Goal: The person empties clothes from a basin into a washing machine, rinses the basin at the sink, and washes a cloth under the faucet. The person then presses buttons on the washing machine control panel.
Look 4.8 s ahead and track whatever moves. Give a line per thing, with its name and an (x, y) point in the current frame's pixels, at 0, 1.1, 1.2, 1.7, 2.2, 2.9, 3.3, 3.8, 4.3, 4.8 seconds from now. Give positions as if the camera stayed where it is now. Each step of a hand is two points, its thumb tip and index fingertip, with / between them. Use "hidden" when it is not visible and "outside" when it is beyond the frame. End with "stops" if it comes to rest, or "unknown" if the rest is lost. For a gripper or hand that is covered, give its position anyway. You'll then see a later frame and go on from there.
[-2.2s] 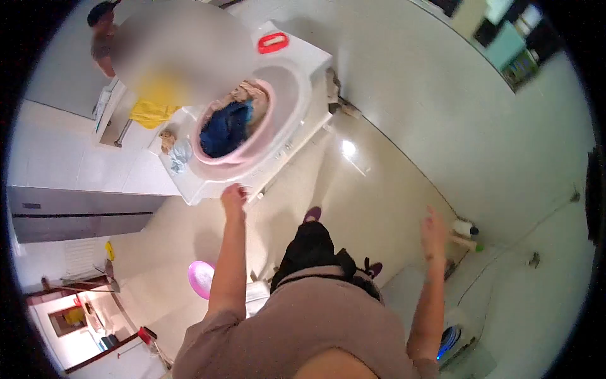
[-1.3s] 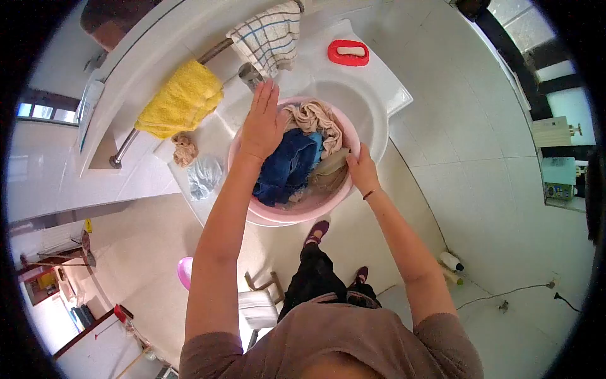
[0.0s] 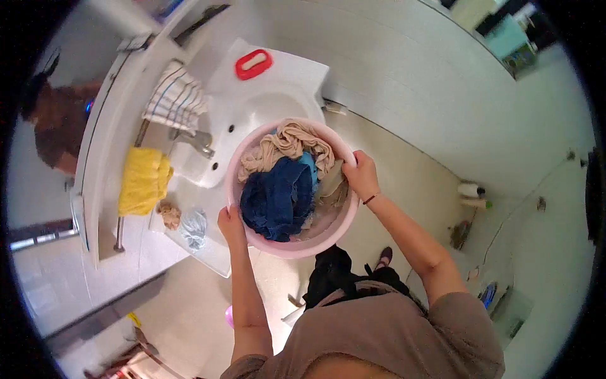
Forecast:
pale pink plastic basin: (293, 188) (478, 300) (474, 309) (469, 327) (468, 334) (488, 323) (477, 327) (465, 286) (451, 279) (456, 285)
pile of wet blue and beige clothes: (288, 182) (476, 294) (474, 305) (478, 318) (486, 301) (497, 284) hidden hidden hidden hidden
small light blue and beige cloths: (186, 224) (186, 224) (186, 224) (186, 224) (186, 224) (186, 224) (186, 224) (186, 224) (187, 217) (236, 216)
left hand: (234, 205)/(235, 212) (490, 270)/(486, 270) (492, 279)/(488, 278) (492, 295)/(487, 295) (489, 297)/(488, 299) (487, 296)/(485, 297) (495, 306)/(492, 308) (296, 214)/(281, 206) (187, 218)/(172, 200) (268, 231)/(265, 219)
right hand: (349, 164)/(351, 161) (493, 328)/(490, 328) (486, 336)/(484, 337) (484, 348)/(481, 348) (491, 342)/(489, 343) (521, 322)/(519, 327) (474, 348)/(472, 345) (460, 321)/(459, 316) (451, 319)/(451, 311) (457, 324)/(455, 317)

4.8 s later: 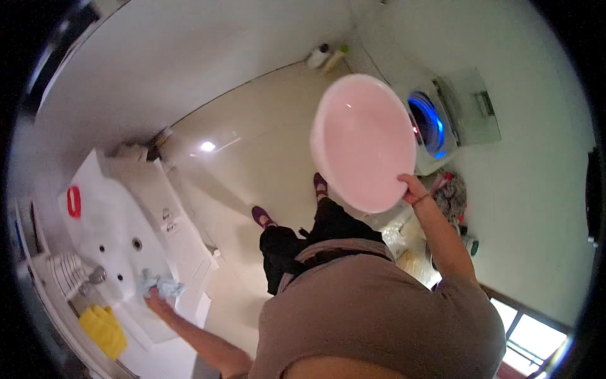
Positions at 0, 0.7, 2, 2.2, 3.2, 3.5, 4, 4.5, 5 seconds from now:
pale pink plastic basin: (365, 143) (482, 137) (130, 238) (127, 247) (130, 250) (133, 253) (128, 256) stops
small light blue and beige cloths: (161, 287) (443, 120) hidden hidden hidden hidden hidden hidden hidden
chrome faucet handle: (94, 277) (94, 277) (94, 277) (91, 281) (85, 289) stops
left hand: (152, 286)/(147, 281) (441, 119)/(426, 108) (92, 291)/(93, 285) (88, 284)/(86, 276) (108, 267)/(109, 268) (105, 266)/(107, 265) (123, 288)/(127, 284) (124, 283)/(115, 274) (109, 275)/(109, 269)
right hand: (399, 177)/(393, 171) (495, 174)/(492, 169) (129, 212)/(136, 209) (119, 225)/(127, 222) (110, 225)/(116, 222) (112, 228)/(118, 224) (107, 263)/(107, 261) (112, 284)/(115, 281) (119, 276)/(120, 274)

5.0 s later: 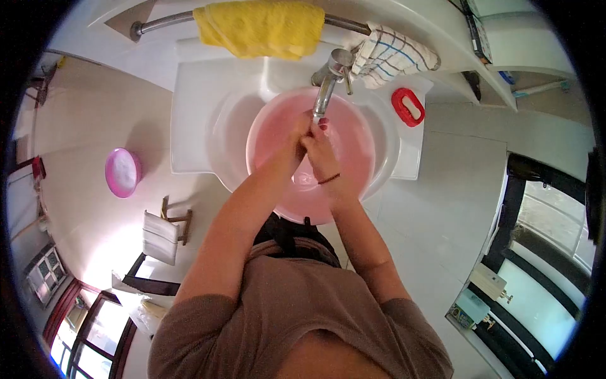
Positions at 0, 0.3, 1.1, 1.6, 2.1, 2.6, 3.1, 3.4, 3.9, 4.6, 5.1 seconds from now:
pale pink plastic basin: (311, 155) (311, 155) (311, 155) (311, 155) (306, 155) (309, 158) (328, 181) (346, 221) (343, 298) (312, 378) outside
chrome faucet handle: (342, 63) (342, 63) (342, 63) (342, 63) (342, 63) (340, 67) (334, 63) (327, 76) stops
left hand: (314, 109)/(321, 115) (320, 130)/(316, 127) (313, 126)/(303, 121) (309, 122)/(314, 126) (300, 112)/(300, 110) (358, 90)/(366, 78) (353, 105)/(365, 88) (351, 107)/(361, 88) (366, 287)/(365, 280) outside outside
right hand: (304, 138)/(302, 132) (317, 126)/(305, 124) (295, 134)/(290, 133) (309, 128)/(310, 127) (365, 169)/(376, 160) (357, 186)/(352, 181) (362, 235)/(356, 227) (358, 276)/(354, 267) (324, 332)/(324, 324) (286, 374)/(287, 369) (274, 376)/(279, 374)

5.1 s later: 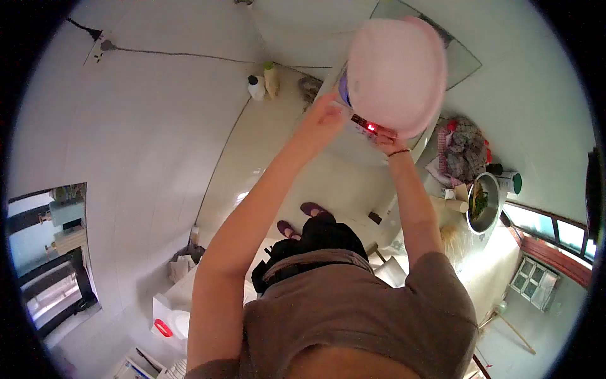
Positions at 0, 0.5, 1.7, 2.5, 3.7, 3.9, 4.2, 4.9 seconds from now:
pale pink plastic basin: (396, 78) (418, 79) (281, 122) (282, 128) stops
left hand: (345, 115)/(335, 97) (211, 232)/(212, 230) (268, 263)/(272, 266) (314, 276)/(318, 275) (392, 312)/(392, 307) (386, 316)/(387, 311) (388, 310)/(389, 305) (414, 325)/(414, 321)
right hand: (390, 116)/(378, 114) (392, 112)/(377, 108) (282, 107)/(286, 109) (258, 158)/(261, 160) (283, 316)/(282, 313) (301, 340)/(301, 337) (307, 341)/(307, 339) (353, 348)/(353, 345)

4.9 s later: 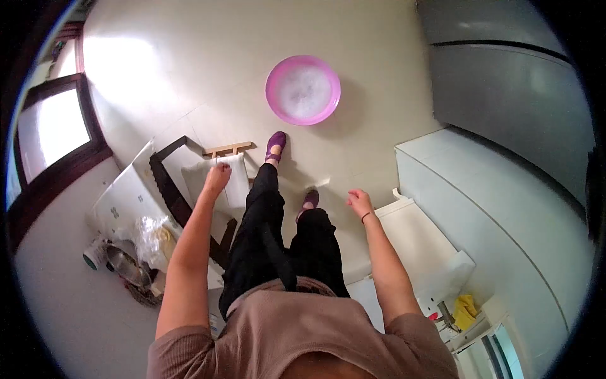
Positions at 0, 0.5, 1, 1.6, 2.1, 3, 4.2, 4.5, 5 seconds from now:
glass washing machine lid: (185, 360) (185, 360) (185, 360) (185, 360) (184, 368) (199, 354) (208, 349) stops
left hand: (229, 169)/(228, 168) (242, 155)/(241, 155) (236, 236)/(237, 234) (227, 318)/(227, 316) (186, 372)/(186, 375) (210, 351)/(207, 353) (219, 342)/(217, 342) (224, 335)/(222, 332) (229, 325)/(226, 322)
right hand: (351, 195)/(349, 192) (338, 171)/(337, 169) (346, 195)/(343, 192) (310, 228)/(309, 225) (263, 293)/(264, 288) (250, 300)/(251, 296) (285, 290)/(286, 284) (320, 267)/(320, 263) (329, 257)/(328, 252)

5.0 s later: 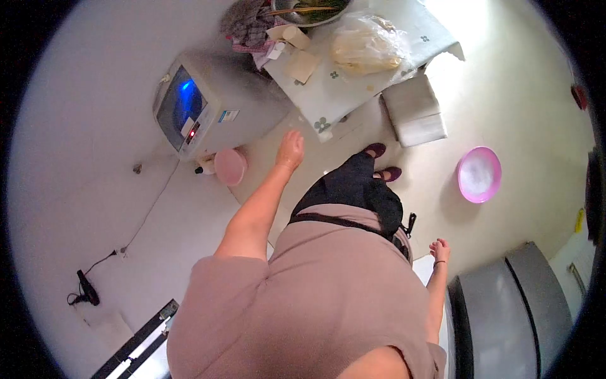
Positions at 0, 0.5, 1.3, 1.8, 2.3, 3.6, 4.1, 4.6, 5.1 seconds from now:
bright purple-pink plastic basin: (479, 174) (479, 174) (479, 174) (479, 174) (477, 185) (445, 290) (384, 347) (319, 349) (303, 349)
left hand: (300, 140)/(297, 133) (322, 121)/(317, 118) (447, 152)/(443, 143) (483, 154)/(480, 148) (476, 160)/(477, 151) (477, 273)/(477, 273) (427, 345)/(426, 344) (354, 347)/(356, 341) (333, 349)/(332, 345)
right hand: (437, 242)/(437, 238) (419, 260)/(419, 256) (465, 256)/(464, 253) (457, 241)/(455, 240) (469, 208)/(470, 210) (413, 306)/(411, 303) (341, 345)/(337, 339) (287, 350)/(285, 346) (271, 349)/(270, 344)

